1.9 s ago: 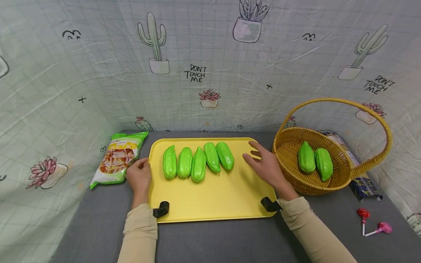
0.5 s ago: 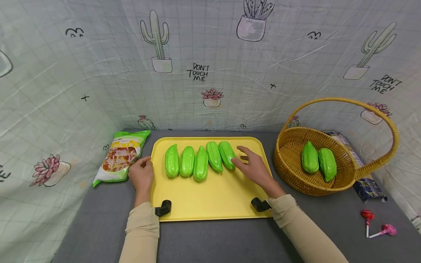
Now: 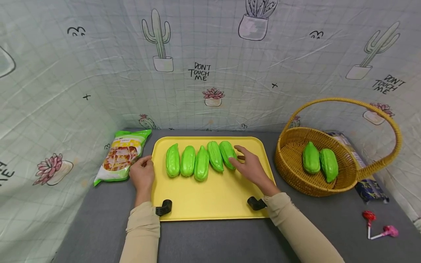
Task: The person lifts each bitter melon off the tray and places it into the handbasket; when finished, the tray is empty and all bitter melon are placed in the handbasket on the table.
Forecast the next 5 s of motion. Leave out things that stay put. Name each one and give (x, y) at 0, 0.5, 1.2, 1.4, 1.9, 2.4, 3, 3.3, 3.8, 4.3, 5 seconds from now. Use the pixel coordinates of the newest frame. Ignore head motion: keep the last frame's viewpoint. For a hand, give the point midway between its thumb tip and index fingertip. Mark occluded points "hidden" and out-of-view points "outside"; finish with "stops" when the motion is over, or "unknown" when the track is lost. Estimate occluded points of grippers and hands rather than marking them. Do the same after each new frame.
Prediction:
green bitter melon: (228, 155) (228, 155) (228, 154) (228, 154) (228, 154) (230, 150) (233, 148) (236, 147) (240, 147) (246, 145) (260, 145)

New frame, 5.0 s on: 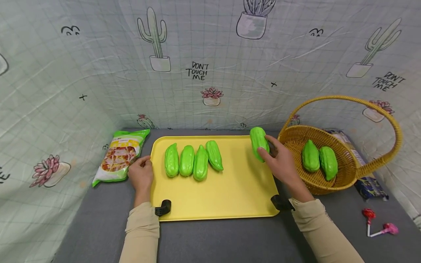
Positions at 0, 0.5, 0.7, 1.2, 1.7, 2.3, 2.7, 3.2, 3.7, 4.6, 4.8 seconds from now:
green bitter melon: (259, 144) (269, 144) (273, 146) (281, 146) (288, 145) (294, 145) (295, 145) (297, 148) hidden hidden (296, 152)
right hand: (261, 142) (272, 142) (276, 142) (284, 143) (291, 142) (296, 142) (298, 142) (299, 144) unknown

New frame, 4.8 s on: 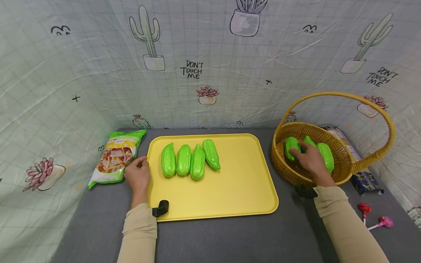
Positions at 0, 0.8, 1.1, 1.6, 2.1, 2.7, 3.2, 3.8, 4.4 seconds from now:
right hand: (295, 145) (294, 146) (297, 143) (295, 135) (288, 135) (280, 135) (273, 135) (262, 138) (252, 139)

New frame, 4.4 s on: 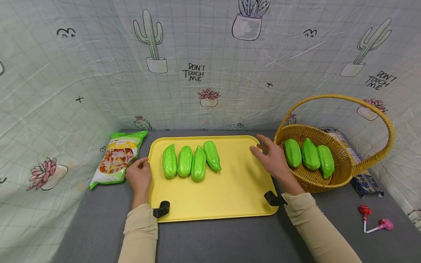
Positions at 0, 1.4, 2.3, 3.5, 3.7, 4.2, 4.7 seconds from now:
right hand: (253, 141) (230, 149) (222, 150) (211, 153) stops

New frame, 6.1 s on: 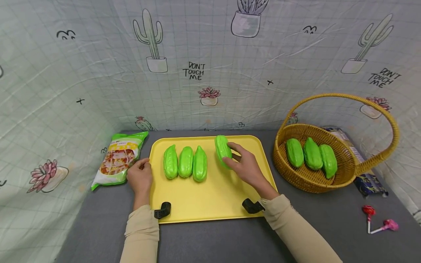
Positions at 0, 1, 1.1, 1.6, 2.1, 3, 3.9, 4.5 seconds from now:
green bitter melon: (223, 151) (241, 149) (244, 149) (252, 149) (260, 149) (274, 149) (288, 147) (290, 145)
right hand: (223, 151) (242, 149) (245, 149) (254, 149) (262, 149) (277, 148) (291, 145) (293, 143)

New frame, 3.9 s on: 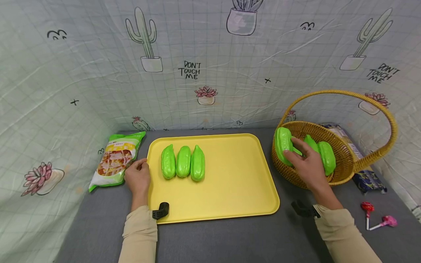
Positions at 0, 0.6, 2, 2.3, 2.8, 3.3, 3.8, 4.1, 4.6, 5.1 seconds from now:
right hand: (288, 144) (290, 142) (288, 144) (290, 142) (286, 140) (274, 140) (263, 140) (259, 140) (247, 145) (239, 147)

